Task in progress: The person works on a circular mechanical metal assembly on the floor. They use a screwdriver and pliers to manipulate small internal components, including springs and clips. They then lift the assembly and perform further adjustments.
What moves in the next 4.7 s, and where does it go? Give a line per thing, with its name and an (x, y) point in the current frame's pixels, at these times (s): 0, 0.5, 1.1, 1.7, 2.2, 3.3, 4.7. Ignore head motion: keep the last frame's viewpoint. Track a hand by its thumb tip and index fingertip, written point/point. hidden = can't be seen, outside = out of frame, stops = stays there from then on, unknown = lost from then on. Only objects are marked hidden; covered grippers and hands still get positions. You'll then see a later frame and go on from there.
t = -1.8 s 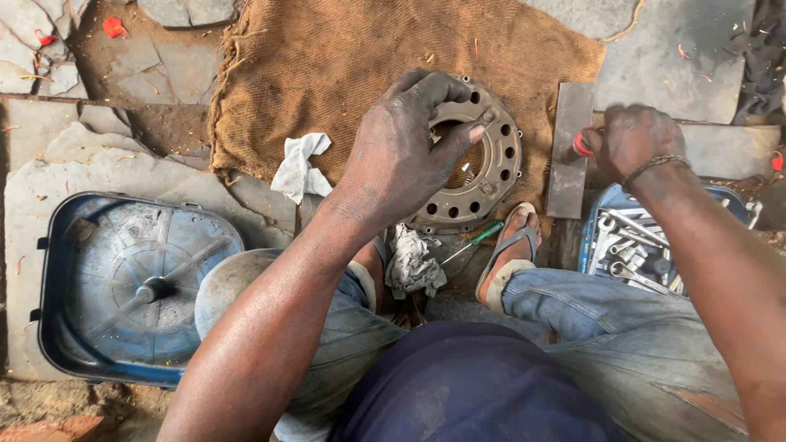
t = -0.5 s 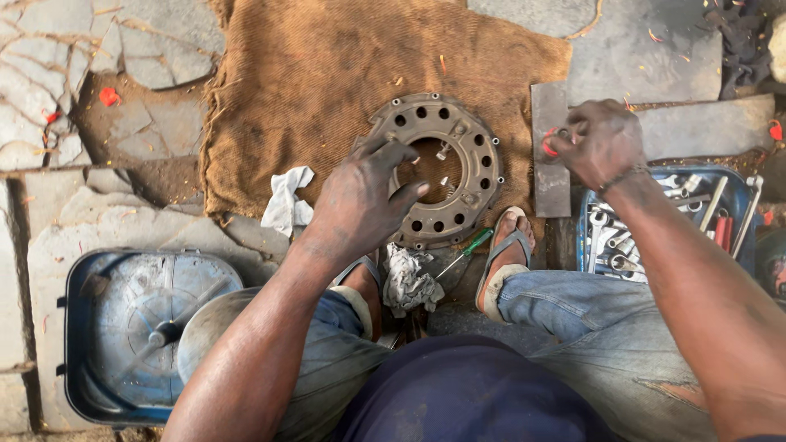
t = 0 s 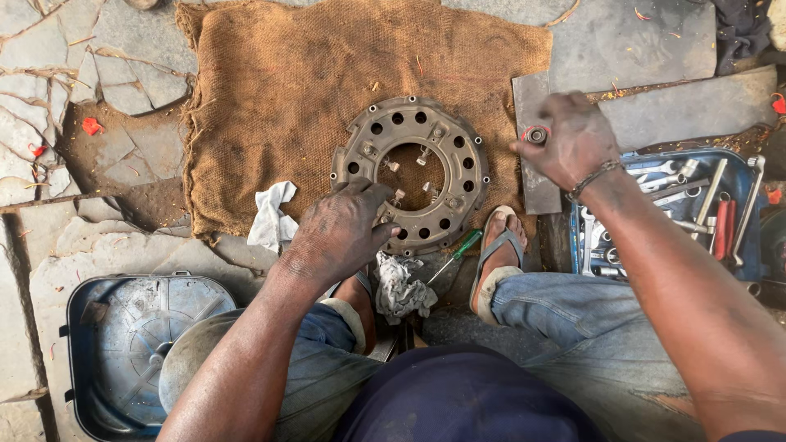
bunch of red-marked large nuts: (536, 135) (533, 134) (534, 133) (530, 140) (527, 145) (572, 100) (664, 94)
left hand: (398, 230)/(385, 193) (396, 234)/(384, 195) (395, 236)/(384, 196) (394, 241)/(384, 197) (393, 241)/(383, 197) (415, 240)/(404, 197) (508, 161)/(490, 116)
right hand: (520, 148)/(540, 127) (522, 143)/(537, 128) (524, 145)/(537, 123) (518, 149)/(533, 126) (526, 152)/(522, 132) (550, 108)/(552, 93) (682, 55)/(671, 65)

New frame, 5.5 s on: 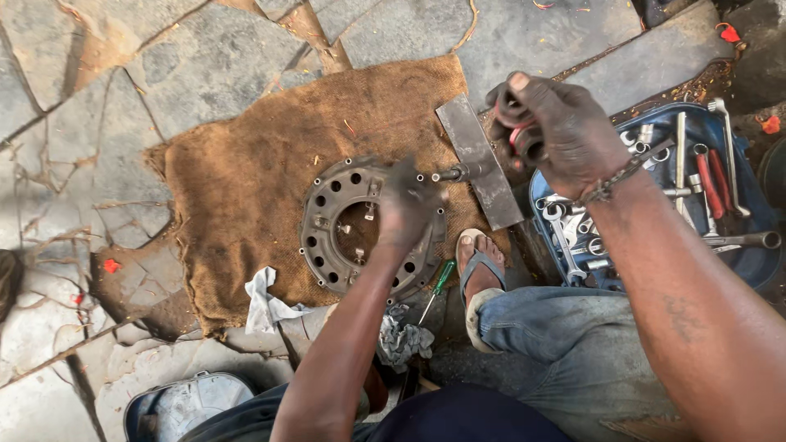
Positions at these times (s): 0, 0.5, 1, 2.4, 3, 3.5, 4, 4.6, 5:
bunch of red-marked large nuts: (521, 124) (520, 142) (498, 173) (586, 95) (576, 91) (616, 101) (600, 113) (596, 100) (593, 91)
long steel sleeve nut: (440, 175) (435, 178) (449, 168) (249, 235) (291, 280) stops
long steel sleeve nut: hidden hidden hidden (468, 168) (468, 168) (467, 167) (426, 177) (219, 290) (275, 298)
left hand: (453, 189)/(416, 145) (451, 186)/(438, 166) (478, 187)/(447, 156) (271, 226)/(260, 230) (334, 229)/(313, 219) (494, 183)/(478, 163) (449, 197)/(436, 175) (249, 278)/(238, 279) (295, 299)/(282, 296)
right hand: (507, 90)/(497, 115) (512, 102)/(504, 123) (489, 138)/(508, 166) (591, 79)/(560, 79) (614, 50)/(553, 78) (623, 77)/(599, 76) (612, 90)/(584, 94) (544, 98)/(525, 103) (535, 104)/(515, 111)

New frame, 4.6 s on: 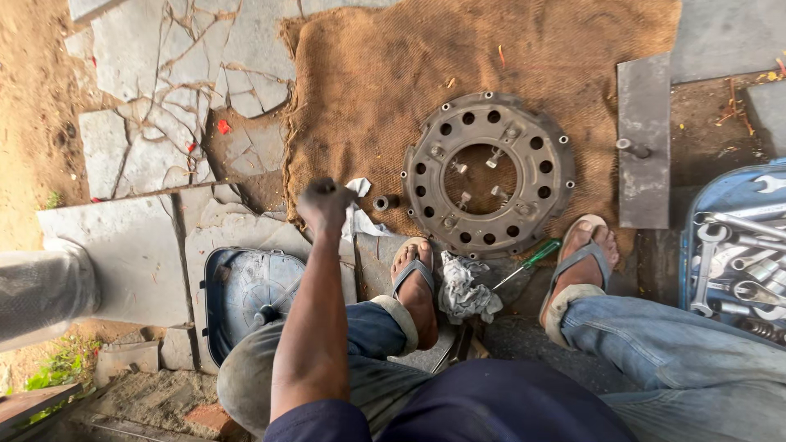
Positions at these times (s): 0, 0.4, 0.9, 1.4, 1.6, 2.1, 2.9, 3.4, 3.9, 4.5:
bunch of red-marked large nuts: outside outside outside outside outside (755, 197) (772, 179) stops
long steel sleeve nut: (322, 188) (361, 210) (368, 214) stops
left hand: (346, 183)/(335, 180) (377, 216)/(365, 209) (436, 164)/(419, 139) (423, 223)/(413, 198) (400, 244)/(390, 222) (423, 265)/(410, 242) (448, 243)/(460, 252) (442, 245)/(459, 247) (439, 242)/(440, 244) (425, 220)/(443, 222)
right hand: outside/(784, 97) outside/(762, 103) outside outside (761, 217)/(754, 230) (705, 219)/(746, 189) (564, 230)/(558, 226) (568, 228)/(559, 226) (578, 219)/(572, 224) (575, 214)/(563, 226)

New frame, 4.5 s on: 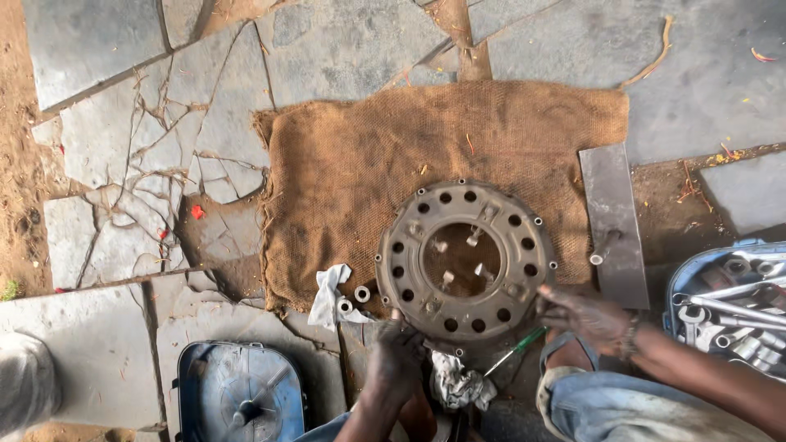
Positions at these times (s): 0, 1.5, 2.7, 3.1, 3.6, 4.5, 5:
round clutch pressure plate assembly: (463, 260) (443, 113) (442, 109) (439, 107) (439, 105) (432, 106) (433, 107)
thick steel bar with a hole: (614, 227) (614, 227) (508, 233) (509, 226) (504, 228) (511, 233) (564, 271)
steel base plate with threaded rod: (608, 242) (608, 242) (506, 238) (508, 218) (484, 229) (482, 236) (482, 236)
left hand: (397, 306)/(415, 305) (506, 144)/(456, 59) (507, 99)/(459, 37) (507, 108)/(460, 38) (506, 110)/(455, 44) (503, 120)/(450, 54) (498, 114)/(448, 51)
right hand: (548, 291)/(539, 299) (614, 220)/(620, 178) (522, 204)/(522, 216) (485, 205)/(487, 218) (475, 212)/(479, 223) (520, 257)/(498, 211) (609, 302)/(585, 222)

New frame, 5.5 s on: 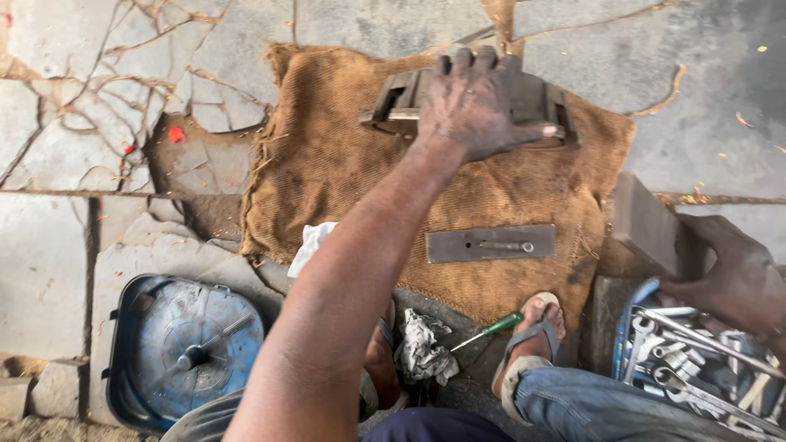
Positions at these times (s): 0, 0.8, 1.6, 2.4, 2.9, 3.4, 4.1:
round clutch pressure plate assembly: (469, 107) (473, 104) (476, 106) (462, 162) (468, 196) (459, 207) (464, 208)
thick steel bar with a hole: (647, 228) (605, 229) stops
steel base plate with threaded rod: (490, 243) (491, 239) (461, 217) (470, 145) (448, 224) stops
left hand: (551, 135)/(513, 49) (554, 140)/(513, 64) (556, 139)/(517, 58) (511, 223)/(487, 172) (458, 274)/(447, 232) (431, 269)/(429, 227) (432, 280)/(435, 233)
right hand: (657, 283)/(677, 219) (490, 254)/(482, 245) (459, 197)/(462, 210) (524, 207)/(494, 186) (503, 260)/(478, 263) (495, 256)/(544, 231) (478, 293)/(528, 280)

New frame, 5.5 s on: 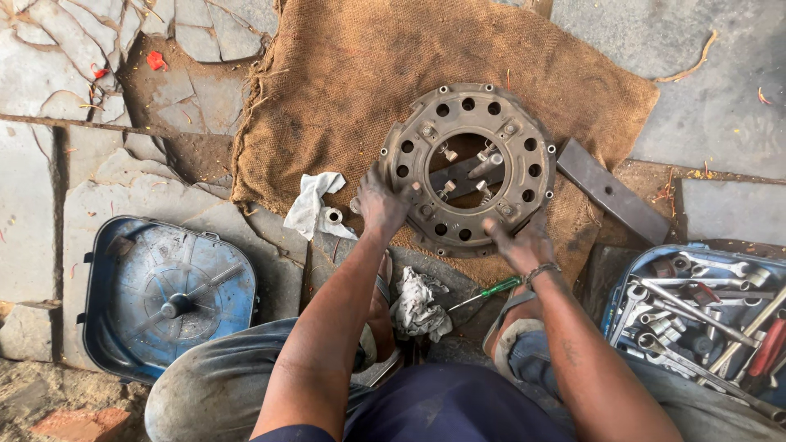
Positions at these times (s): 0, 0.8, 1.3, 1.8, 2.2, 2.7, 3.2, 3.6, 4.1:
round clutch pressure plate assembly: (468, 169) (470, 176) (473, 188) (471, 181) (477, 179) (481, 175) (481, 175) (471, 178) (471, 178)
steel base plate with threaded rod: (474, 173) (474, 173) (472, 180) (474, 172) (480, 180) (484, 181) (483, 184) (478, 188) (478, 188)
left hand: (416, 189)/(373, 162) (419, 176)/(376, 179) (424, 201)/(391, 196) (423, 202)/(394, 199) (429, 193)/(392, 178) (438, 163)/(399, 148) (435, 162)/(394, 152) (451, 219)/(430, 191) (482, 239)/(470, 235)
right hand: (484, 227)/(535, 215) (525, 205)/(564, 174) (541, 175)/(558, 163) (522, 153)/(538, 120) (531, 179)/(556, 153) (531, 208)/(566, 200) (531, 208)/(563, 195) (523, 211)/(579, 188) (515, 223)/(529, 175)

